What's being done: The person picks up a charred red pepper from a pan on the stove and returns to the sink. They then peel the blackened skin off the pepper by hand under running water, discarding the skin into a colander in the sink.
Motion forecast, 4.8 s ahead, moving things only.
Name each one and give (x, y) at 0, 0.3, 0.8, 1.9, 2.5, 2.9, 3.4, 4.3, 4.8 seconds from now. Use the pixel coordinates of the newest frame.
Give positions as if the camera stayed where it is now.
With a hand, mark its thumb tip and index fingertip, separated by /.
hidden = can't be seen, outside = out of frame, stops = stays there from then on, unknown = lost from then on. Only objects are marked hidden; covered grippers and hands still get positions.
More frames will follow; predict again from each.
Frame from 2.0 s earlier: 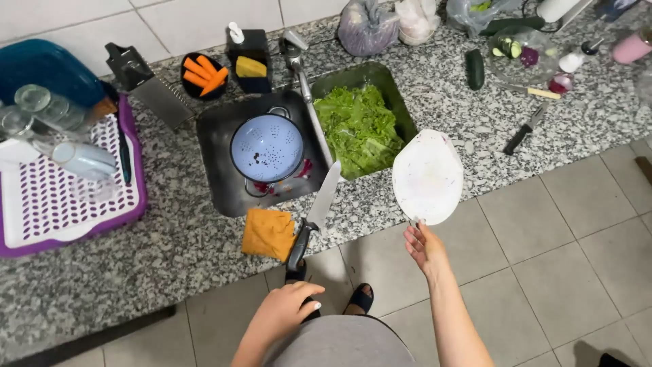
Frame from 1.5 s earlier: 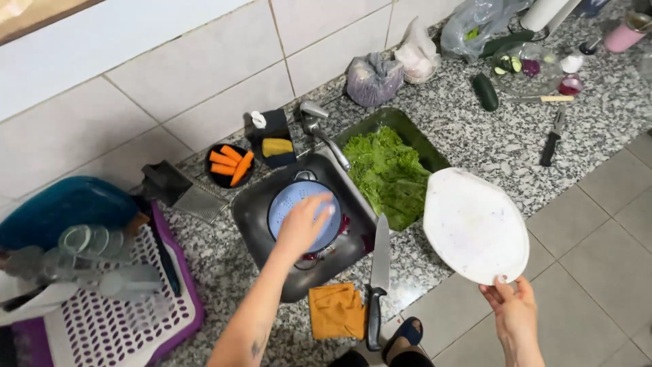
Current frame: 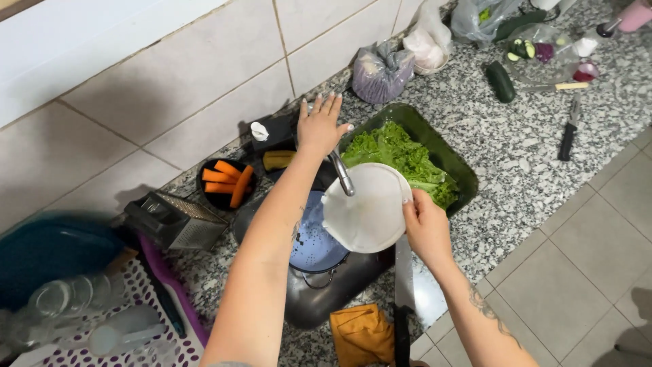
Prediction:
white plastic cutting board: (367, 208) (373, 232) (383, 248) (261, 305) hidden hidden hidden hidden hidden
left hand: (349, 123)/(338, 98) (370, 125)/(340, 107) (331, 300)/(329, 292) (297, 303)/(294, 293) (599, 238)/(590, 233) outside outside outside outside
right hand: (408, 200)/(405, 195) (403, 223)/(403, 224) (417, 251)/(421, 250) (469, 341)/(462, 337) outside/(651, 305) outside outside unknown

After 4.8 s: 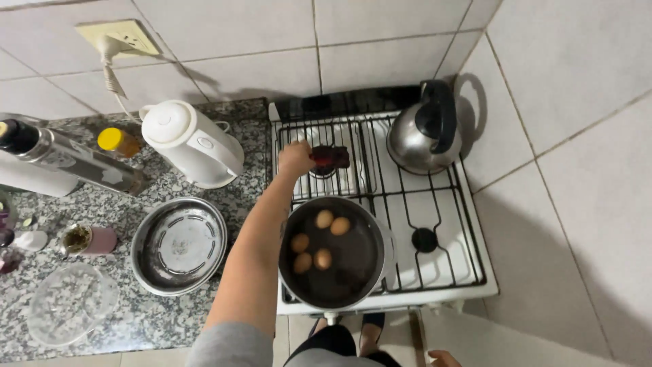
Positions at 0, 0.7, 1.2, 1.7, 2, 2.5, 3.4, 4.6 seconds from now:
charred red pepper: (329, 157) (226, 185) outside outside outside outside outside outside
left hand: (313, 162)/(308, 151) (209, 192)/(207, 181) outside outside outside outside outside outside

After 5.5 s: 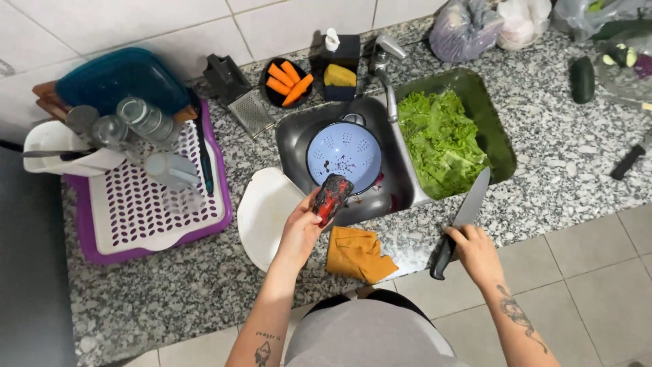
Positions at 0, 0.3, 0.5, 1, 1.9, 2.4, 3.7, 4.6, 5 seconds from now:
charred red pepper: (330, 200) (331, 190) (350, 179) (344, 155) (350, 159) (355, 159) (356, 158) (354, 170) (358, 174)
left hand: (322, 216)/(322, 191) (328, 207)/(323, 181) (351, 181)/(339, 166) (346, 145)/(342, 147) (342, 146)/(346, 150) (357, 161)/(354, 154) (345, 161)/(348, 144) (327, 146)/(332, 142) (348, 152)/(352, 150)
right hand: (460, 246)/(446, 231) (404, 218)/(399, 210) (356, 193)/(361, 182) (353, 172)/(361, 166) (358, 169)/(358, 165) (364, 156)/(362, 152) (375, 154)/(370, 151) (352, 175)/(353, 161) (352, 174)/(352, 160)

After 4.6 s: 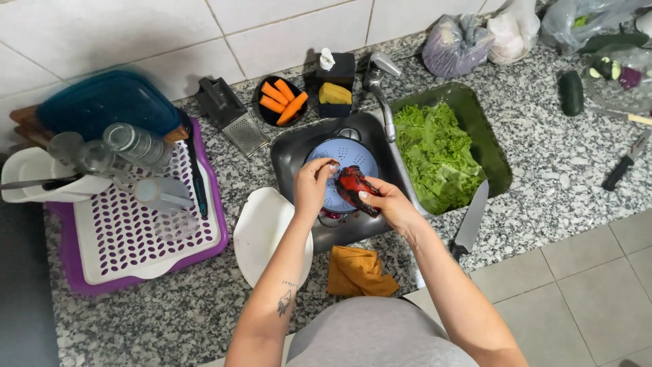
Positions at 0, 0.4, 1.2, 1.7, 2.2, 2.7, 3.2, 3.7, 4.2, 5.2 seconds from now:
charred red pepper: (358, 190) (361, 193) (358, 190) (347, 170) (353, 156) (358, 155) (362, 155) (362, 156) (362, 156) (356, 158)
left hand: (328, 165)/(333, 161) (350, 172)/(355, 170) (350, 171)/(349, 172) (352, 159)/(347, 158) (358, 146)/(355, 146) (365, 147)/(361, 148) (369, 144)/(364, 144) (359, 139)/(357, 140) (365, 142)/(362, 142) (348, 139)/(353, 143)
right hand: (355, 195)/(356, 180) (355, 193)/(355, 179) (354, 187)/(353, 176) (380, 118)/(382, 125) (367, 68)/(375, 59) (368, 66)/(374, 54) (392, 65)/(404, 35) (363, 159)/(366, 151) (368, 67)/(378, 50) (373, 131)/(372, 131)

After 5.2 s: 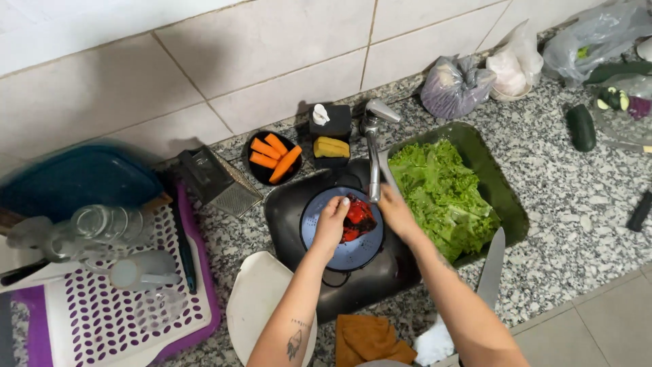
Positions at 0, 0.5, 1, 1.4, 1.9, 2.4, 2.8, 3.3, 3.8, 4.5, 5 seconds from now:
charred red pepper: (357, 217) (367, 215) (367, 211) (369, 206) (366, 203) (364, 201) (362, 205) (363, 216) (365, 215) (367, 221) (369, 222)
left hand: (346, 198)/(352, 199) (364, 214)/(363, 200) (370, 216)/(366, 197) (376, 220)/(366, 199) (371, 221)/(365, 216) (362, 213)/(364, 212) (344, 196)/(354, 201) (355, 200)/(360, 202) (353, 196)/(350, 195) (356, 203)/(355, 200) (359, 201)/(352, 194)
right hand: (373, 188)/(372, 184) (373, 200)/(369, 200) (374, 200)/(370, 198) (378, 196)/(372, 192) (377, 197)/(372, 194) (373, 200)/(371, 192) (373, 201)/(371, 196) (364, 208)/(365, 207) (362, 222)/(366, 202) (368, 210)/(368, 203) (372, 210)/(371, 204)

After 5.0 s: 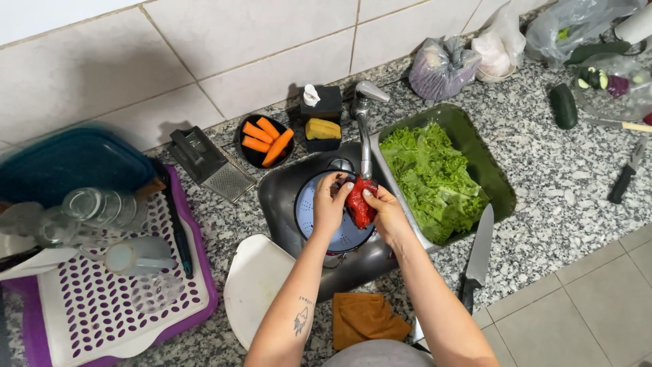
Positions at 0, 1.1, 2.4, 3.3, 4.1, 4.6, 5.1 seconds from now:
charred red pepper: (361, 202) (357, 203) (359, 198) (358, 201) (359, 202) (348, 197) (349, 197)
left hand: (350, 181)/(343, 175) (341, 178)/(341, 177) (356, 186)/(356, 182) (345, 182)/(348, 180) (340, 184)/(345, 180) (346, 192)/(347, 185) (350, 192)/(353, 186)

